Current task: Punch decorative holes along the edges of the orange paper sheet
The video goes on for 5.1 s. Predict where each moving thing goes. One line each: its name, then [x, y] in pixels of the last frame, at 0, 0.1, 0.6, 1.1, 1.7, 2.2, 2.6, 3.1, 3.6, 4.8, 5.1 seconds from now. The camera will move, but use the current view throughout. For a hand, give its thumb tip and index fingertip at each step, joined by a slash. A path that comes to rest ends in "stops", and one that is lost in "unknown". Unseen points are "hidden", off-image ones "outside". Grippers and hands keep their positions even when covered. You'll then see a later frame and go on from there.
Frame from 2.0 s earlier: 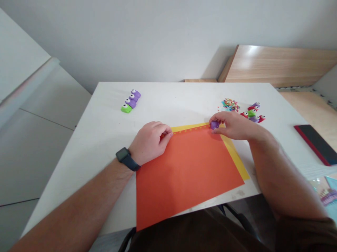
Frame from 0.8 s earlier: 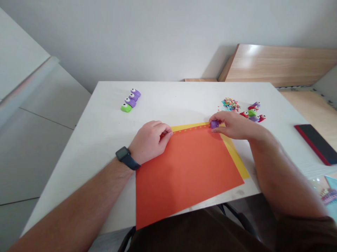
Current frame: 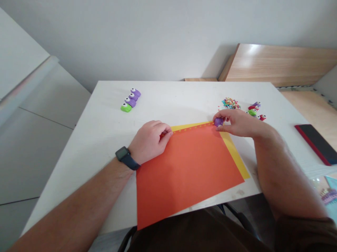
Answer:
orange paper sheet: [184, 169] [184, 169] [184, 168] [184, 168] [184, 162] [185, 160] stops
purple craft hole punch: [219, 122] [219, 122] [221, 121] [220, 120] [217, 115] [217, 113] stops
right hand: [217, 128]/[215, 124] [218, 128]/[215, 124] [219, 127]/[218, 124] [219, 126]/[217, 121] [216, 114]/[216, 117] [217, 110]/[217, 113] [216, 111]/[216, 114] stops

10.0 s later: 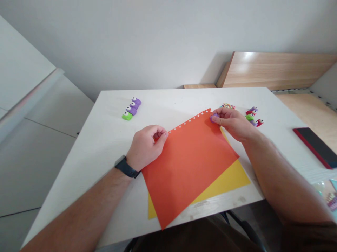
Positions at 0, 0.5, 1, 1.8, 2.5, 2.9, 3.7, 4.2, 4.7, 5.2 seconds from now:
orange paper sheet: [186, 159] [187, 158] [187, 158] [192, 184] [189, 187] [187, 186] stops
purple craft hole punch: [214, 118] [215, 117] [214, 116] [206, 125] [205, 121] [216, 111] [222, 112] [210, 119] [220, 113] [219, 110]
left hand: [168, 134]/[166, 135] [168, 134]/[166, 136] [168, 134]/[166, 135] [184, 150]/[181, 150] [182, 146]/[177, 150] [181, 145]/[176, 149] stops
right hand: [212, 118]/[213, 118] [211, 117]/[213, 117] [211, 117]/[211, 117] [205, 130]/[201, 126] [205, 122]/[201, 119] [219, 105]/[213, 114] [215, 110]/[218, 119] [214, 110]/[207, 123] [221, 103]/[217, 116] [223, 101]/[216, 114]

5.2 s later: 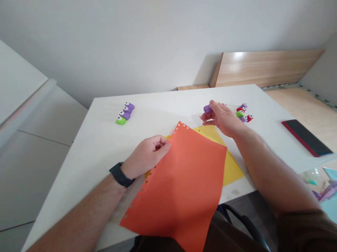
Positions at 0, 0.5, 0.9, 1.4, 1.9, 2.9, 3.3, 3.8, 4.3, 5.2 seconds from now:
purple craft hole punch: [207, 109] [212, 108] [205, 110] [209, 106] [217, 102] [198, 117] [196, 119] [195, 120] [194, 122] [192, 123]
right hand: [211, 100]/[206, 113] [213, 98]/[211, 109] [209, 100]/[205, 111] [214, 97]/[208, 107] [223, 93]/[216, 101] [195, 117]/[193, 115] [194, 119]/[192, 118] [193, 120]/[191, 120] [192, 121]/[190, 122] [191, 124]/[189, 123]

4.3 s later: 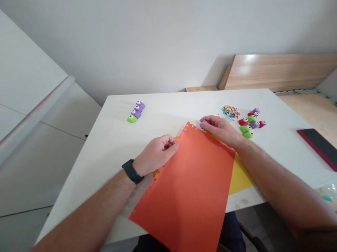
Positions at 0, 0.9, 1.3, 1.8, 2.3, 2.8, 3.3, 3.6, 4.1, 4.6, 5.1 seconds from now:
orange paper sheet: [188, 185] [191, 184] [190, 185] [190, 185] [189, 185] [189, 184] [190, 183] [190, 182] [196, 184] [199, 204] [199, 204]
purple craft hole punch: [204, 125] [202, 126] [202, 126] [203, 125] [202, 126] [203, 125] [204, 124] [204, 126] [206, 126] [197, 141] [196, 141]
left hand: [181, 145]/[176, 150] [181, 144]/[178, 149] [181, 145]/[177, 149] [181, 145]/[177, 149] [182, 144]/[178, 148] [181, 144]/[178, 147] [181, 144]/[178, 147] [181, 143]/[178, 146] [185, 146]/[183, 148] [186, 145]/[184, 152] [185, 145]/[181, 155]
right hand: [202, 124]/[200, 124] [202, 126]/[198, 125] [202, 127]/[198, 126] [202, 126]/[198, 127] [202, 128]/[198, 127] [202, 125]/[199, 123] [204, 125]/[199, 124] [204, 129]/[198, 126] [205, 130]/[200, 125] [196, 149]/[190, 139] [195, 148]/[190, 140]

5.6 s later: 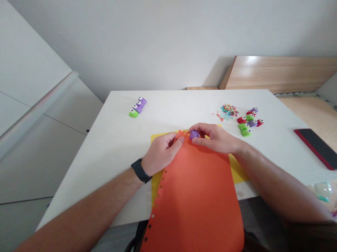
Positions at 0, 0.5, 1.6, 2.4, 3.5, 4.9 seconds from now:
right hand: [193, 141]/[189, 135] [193, 141]/[190, 137] [192, 141]/[189, 136] [196, 141]/[193, 136] [195, 140]/[193, 137] [199, 138]/[196, 134]

